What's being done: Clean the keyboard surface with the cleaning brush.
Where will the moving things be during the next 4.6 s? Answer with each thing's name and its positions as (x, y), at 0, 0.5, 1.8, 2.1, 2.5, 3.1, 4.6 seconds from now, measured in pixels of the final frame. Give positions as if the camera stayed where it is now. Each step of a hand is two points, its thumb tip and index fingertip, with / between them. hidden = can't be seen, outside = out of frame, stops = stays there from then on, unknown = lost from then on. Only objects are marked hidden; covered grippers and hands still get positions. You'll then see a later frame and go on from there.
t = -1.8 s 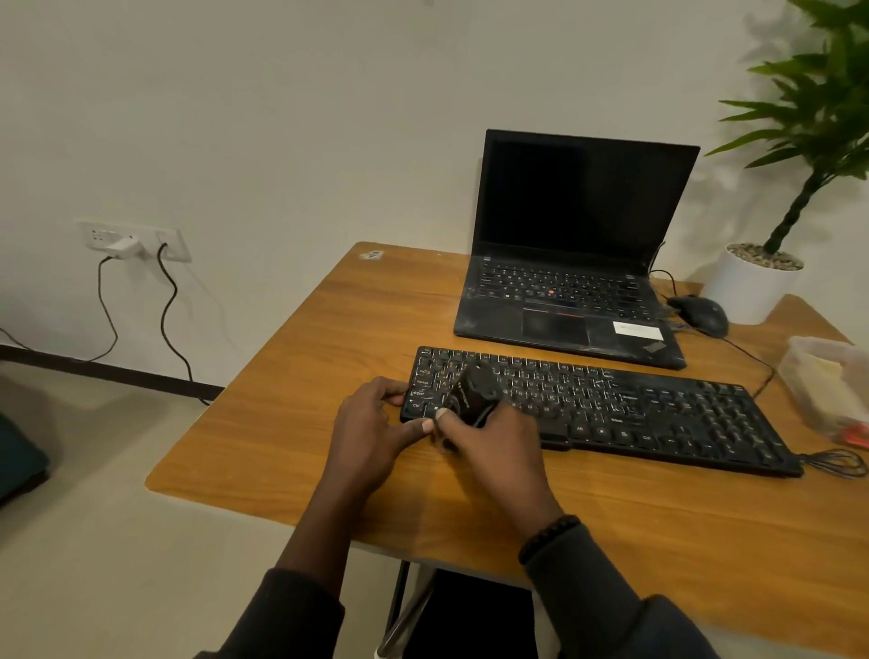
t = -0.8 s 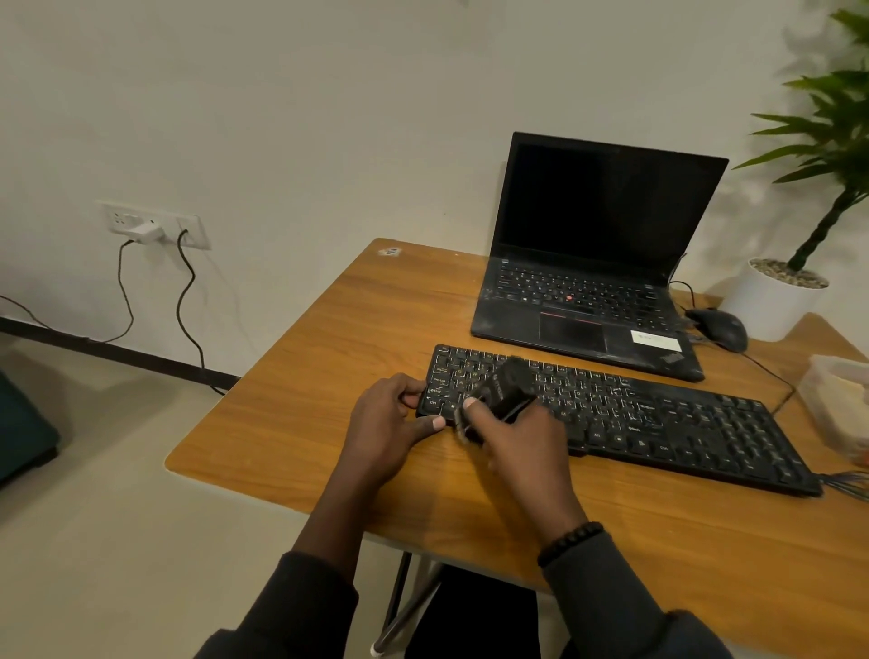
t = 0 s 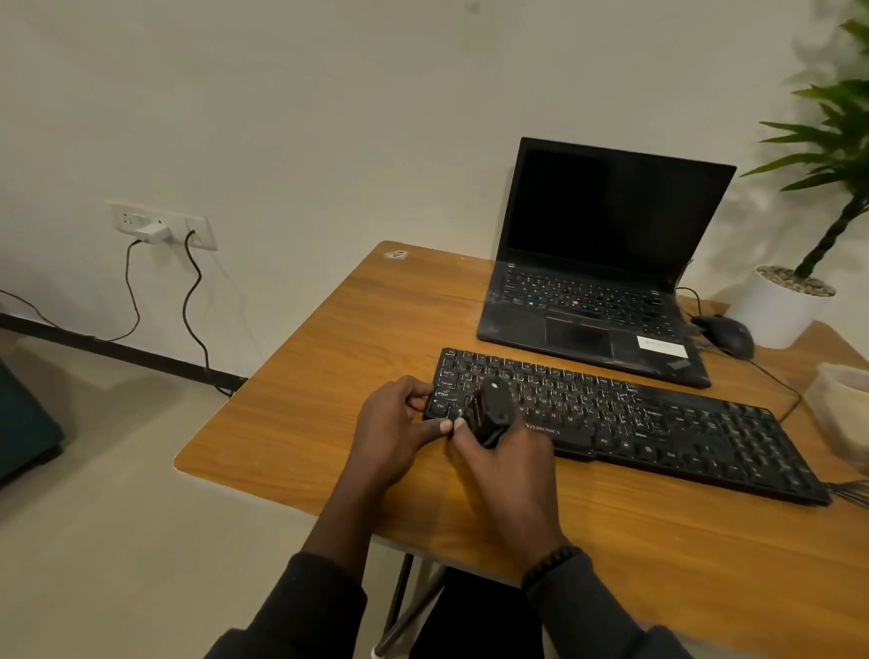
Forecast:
black cleaning brush: (487, 412) (499, 413) (465, 386) (462, 382) (538, 400) (559, 419) (457, 344)
left hand: (450, 420)/(438, 392) (450, 423)/(437, 392) (430, 421)/(428, 402) (430, 419)/(427, 403) (431, 419)/(428, 401) (431, 418)/(429, 400) (434, 407)/(424, 410)
right hand: (457, 415)/(472, 421) (470, 411)/(480, 433) (440, 395)/(451, 411) (434, 392)/(445, 408) (510, 403)/(510, 392) (554, 399)/(545, 405) (447, 363)/(455, 309)

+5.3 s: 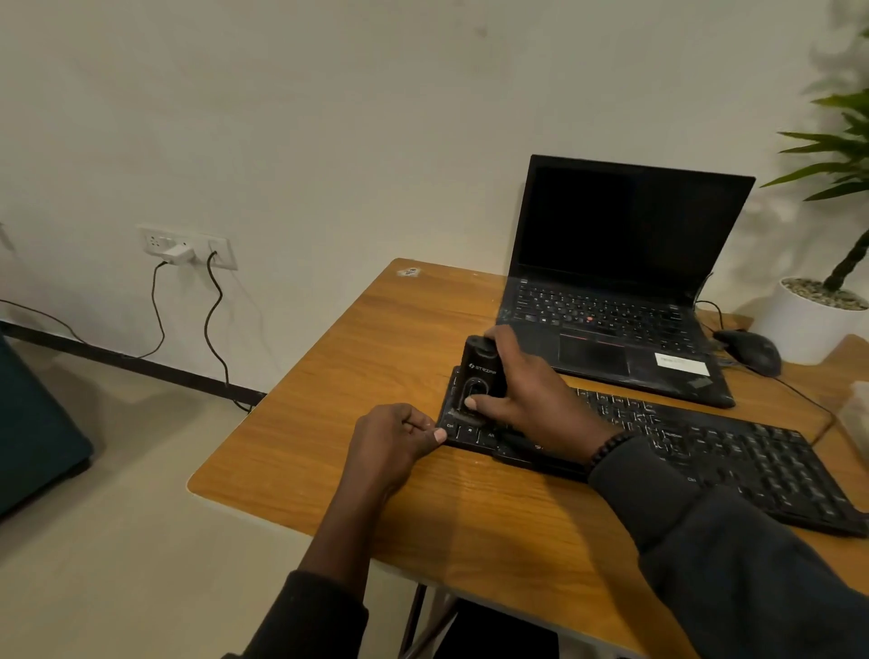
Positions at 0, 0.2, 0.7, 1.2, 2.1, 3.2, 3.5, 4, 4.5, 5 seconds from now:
black cleaning brush: (479, 378) (474, 383) (468, 373) (498, 384) (473, 395) (531, 385) (538, 403) (576, 377) (583, 375) (554, 391)
left hand: (444, 428)/(431, 430) (444, 428)/(431, 430) (445, 428)/(433, 430) (443, 429)/(432, 431) (444, 435)/(435, 428) (501, 445)/(468, 388) (504, 445)/(474, 397) (505, 443)/(482, 396) (502, 443)/(478, 396) (536, 458)/(509, 400)
right hand: (468, 399)/(478, 346) (465, 402)/(475, 349) (459, 388)/(470, 342) (489, 395)/(507, 345) (464, 414)/(475, 369) (519, 402)/(533, 358) (525, 420)/(537, 375) (576, 370)/(585, 353) (577, 380)/(607, 338) (541, 412)/(561, 342)

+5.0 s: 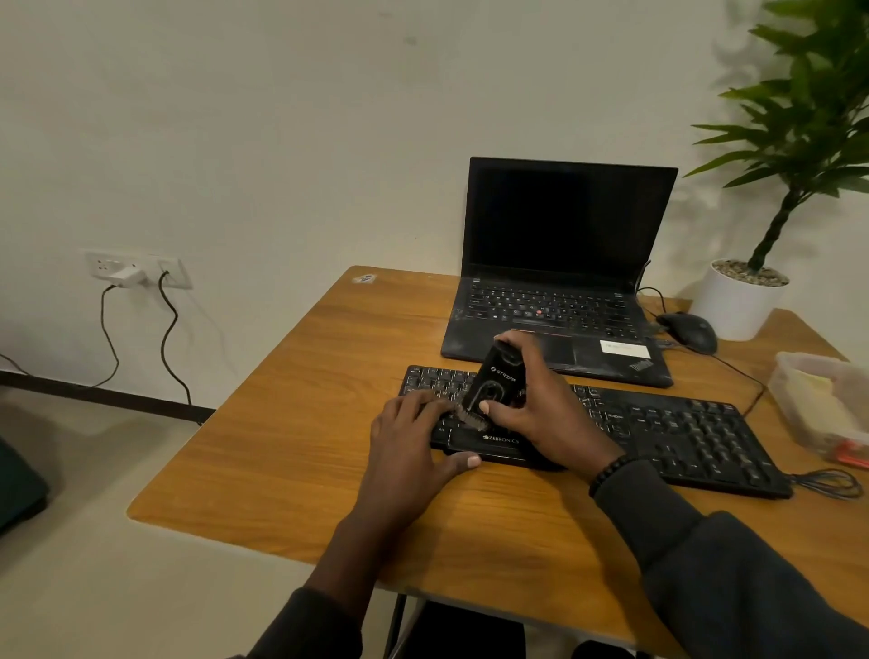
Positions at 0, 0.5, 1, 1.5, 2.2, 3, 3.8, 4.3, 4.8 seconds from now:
black cleaning brush: (493, 385) (488, 389) (502, 385) (494, 394) (485, 392) (498, 386) (552, 386) (554, 395) (550, 410)
left hand: (482, 451)/(456, 396) (478, 452)/(451, 401) (478, 453)/(451, 405) (479, 453)/(450, 404) (479, 454)/(436, 398) (481, 453)/(451, 401) (521, 460)/(489, 407) stops
right hand: (482, 405)/(497, 336) (480, 408)/(483, 341) (492, 401)/(499, 335) (486, 413)/(501, 347) (477, 413)/(466, 346) (489, 405)/(492, 342) (542, 408)/(539, 342) (546, 416)/(546, 349) (543, 430)/(539, 365)

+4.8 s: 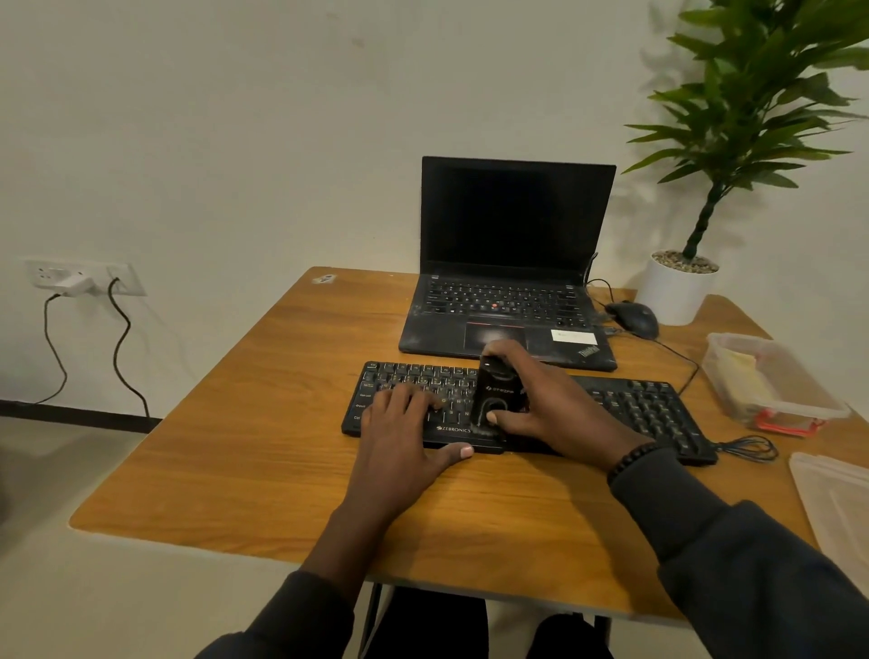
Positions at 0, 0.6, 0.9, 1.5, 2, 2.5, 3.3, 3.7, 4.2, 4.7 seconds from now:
black cleaning brush: (496, 394) (495, 380) (502, 387) (509, 379) (527, 369) (551, 381) (529, 384) (522, 381) (527, 382) (543, 387)
left hand: (474, 443)/(440, 400) (472, 443)/(439, 398) (472, 443)/(440, 398) (472, 442)/(438, 398) (485, 444)/(448, 397) (523, 449)/(489, 397) (522, 450)/(487, 401) stops
right hand: (490, 413)/(484, 352) (487, 396)/(482, 336) (495, 404)/(492, 342) (499, 393)/(499, 331) (516, 381)/(531, 325) (539, 394)/(557, 336) (523, 406)/(518, 342) (514, 400)/(510, 334) (519, 401)/(517, 339) (534, 408)/(533, 344)

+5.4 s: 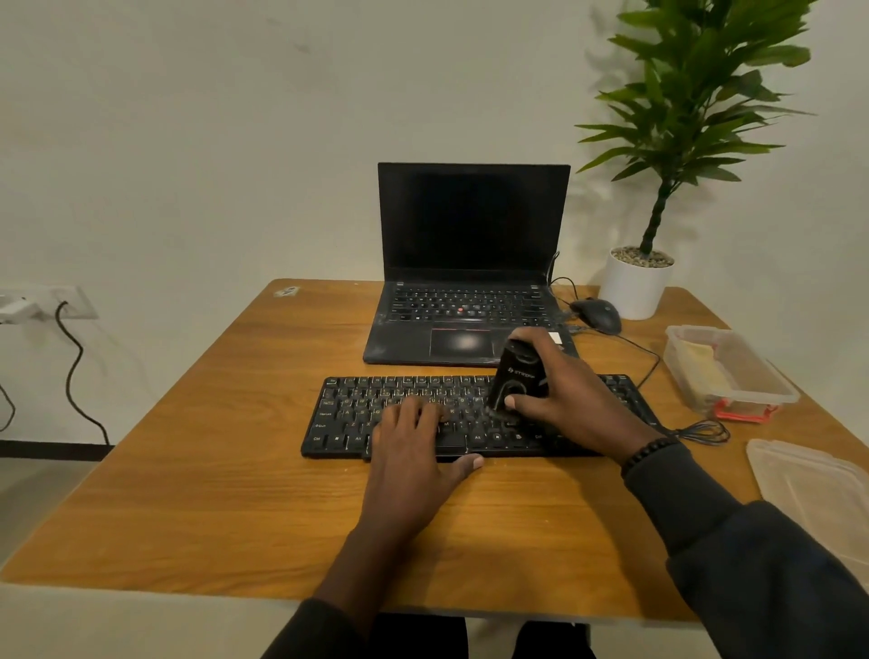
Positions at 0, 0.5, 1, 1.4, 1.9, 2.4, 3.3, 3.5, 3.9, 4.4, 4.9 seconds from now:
black cleaning brush: (515, 380) (525, 390) (553, 378) (561, 375) (531, 370) (520, 373) (553, 351) (549, 351) (515, 369) (495, 379) (496, 377)
left hand: (482, 452)/(448, 414) (483, 452)/(449, 413) (524, 449)/(493, 409) (524, 448)/(496, 411) (522, 445)/(494, 413) (520, 447)/(493, 409) (519, 448)/(485, 413) (519, 449)/(485, 413) (516, 449)/(475, 410) (515, 449)/(468, 407) (513, 450)/(463, 410)
right hand: (508, 398)/(509, 338) (515, 410)/(516, 349) (544, 392)/(545, 335) (550, 389)/(558, 331) (523, 382)/(517, 327) (512, 389)/(503, 331) (548, 346)/(563, 320) (540, 355)/(564, 310) (508, 386)/(514, 319) (490, 396)/(478, 329) (489, 392)/(480, 331)

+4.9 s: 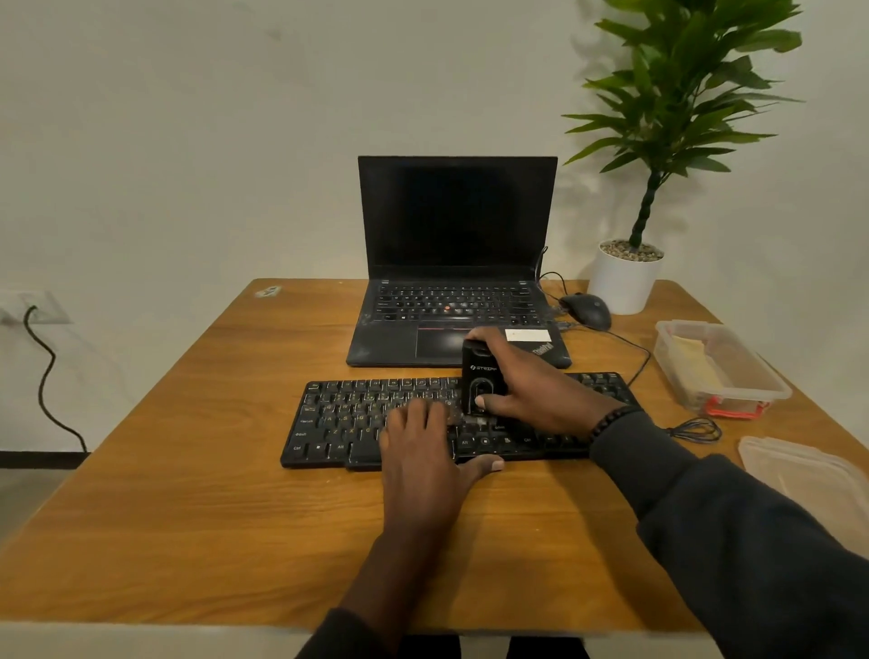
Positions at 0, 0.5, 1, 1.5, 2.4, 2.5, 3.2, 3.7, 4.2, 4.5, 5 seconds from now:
black cleaning brush: (483, 380) (479, 372) (472, 366) (493, 364) (506, 367) (498, 381) (495, 387) (459, 375) (465, 365) (464, 372) (485, 372)
left hand: (502, 455)/(450, 415) (503, 454)/(450, 413) (499, 451)/(451, 407) (501, 453)/(451, 411) (498, 449)/(452, 407) (498, 450)/(451, 406) (498, 451)/(453, 407) (464, 459)/(422, 406) (467, 460)/(421, 413) stops
right hand: (476, 396)/(466, 333) (471, 387)/(468, 328) (464, 382)/(457, 323) (489, 357)/(507, 336) (486, 379)/(525, 321) (484, 392)/(506, 345) (483, 396)/(487, 383) (451, 398)/(459, 367) (452, 379)/(464, 350) (452, 390)/(461, 362) (476, 396)/(479, 362)

